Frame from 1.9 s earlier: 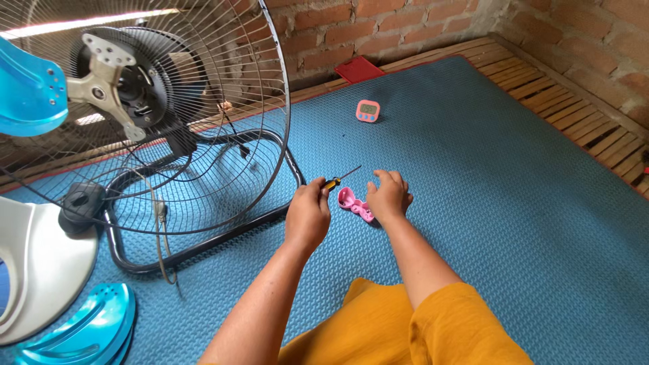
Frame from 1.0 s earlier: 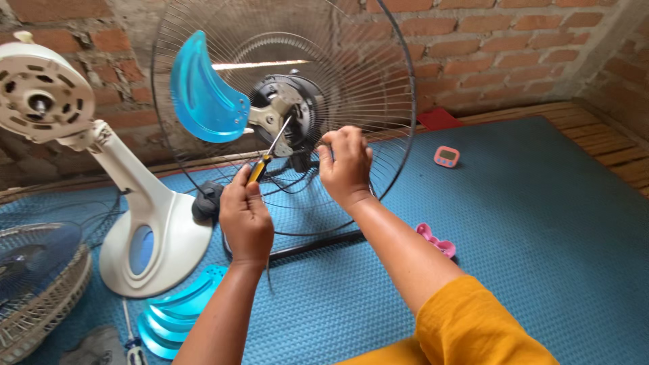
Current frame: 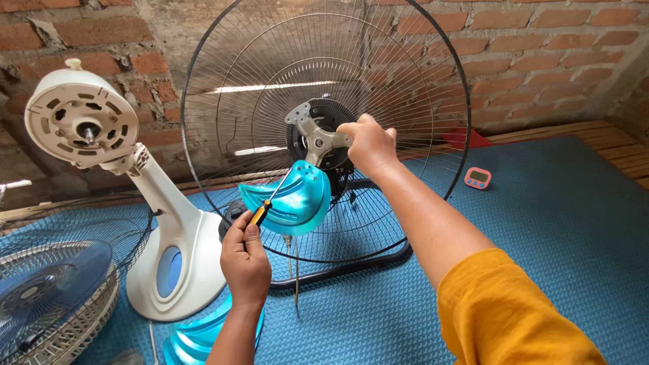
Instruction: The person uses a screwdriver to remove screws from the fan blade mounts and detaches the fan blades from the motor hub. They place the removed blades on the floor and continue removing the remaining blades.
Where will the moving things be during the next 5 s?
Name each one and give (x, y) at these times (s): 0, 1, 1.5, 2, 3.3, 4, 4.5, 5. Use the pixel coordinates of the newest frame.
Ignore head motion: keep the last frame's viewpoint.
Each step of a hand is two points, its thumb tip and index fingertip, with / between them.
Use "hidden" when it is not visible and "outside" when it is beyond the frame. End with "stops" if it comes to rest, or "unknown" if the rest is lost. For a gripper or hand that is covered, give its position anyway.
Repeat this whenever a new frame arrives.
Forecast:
yellow and black screwdriver: (267, 205) (283, 204) (282, 203) (284, 197) stops
left hand: (253, 225)/(251, 213) (271, 215)/(267, 206) (270, 214)/(267, 205) (269, 212)/(274, 198) (271, 198)/(252, 185) (282, 200)/(269, 185) (279, 190)/(274, 189) (273, 205)/(259, 188)
right hand: (356, 145)/(339, 135) (315, 186)/(313, 173) (320, 187)/(316, 177) stops

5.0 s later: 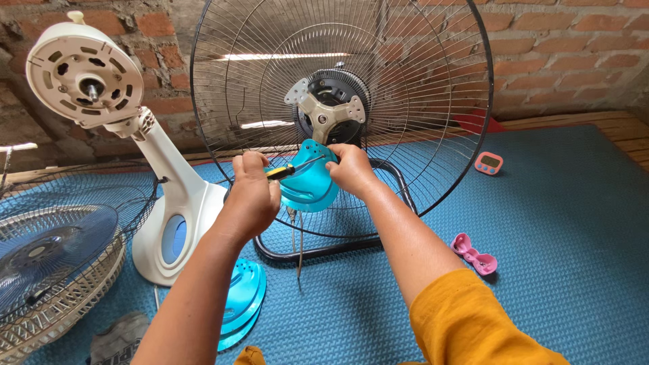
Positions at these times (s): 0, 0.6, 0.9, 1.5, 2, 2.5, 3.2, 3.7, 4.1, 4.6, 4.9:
left hand: (276, 180)/(263, 161) (292, 173)/(278, 175) (274, 180)/(279, 167) (289, 185)/(278, 185) (290, 183)/(273, 169) (282, 177)/(279, 177) (282, 173)/(268, 169) (288, 189)/(272, 169) (296, 172)/(276, 169) (293, 187)/(275, 170) (284, 182)/(275, 180)

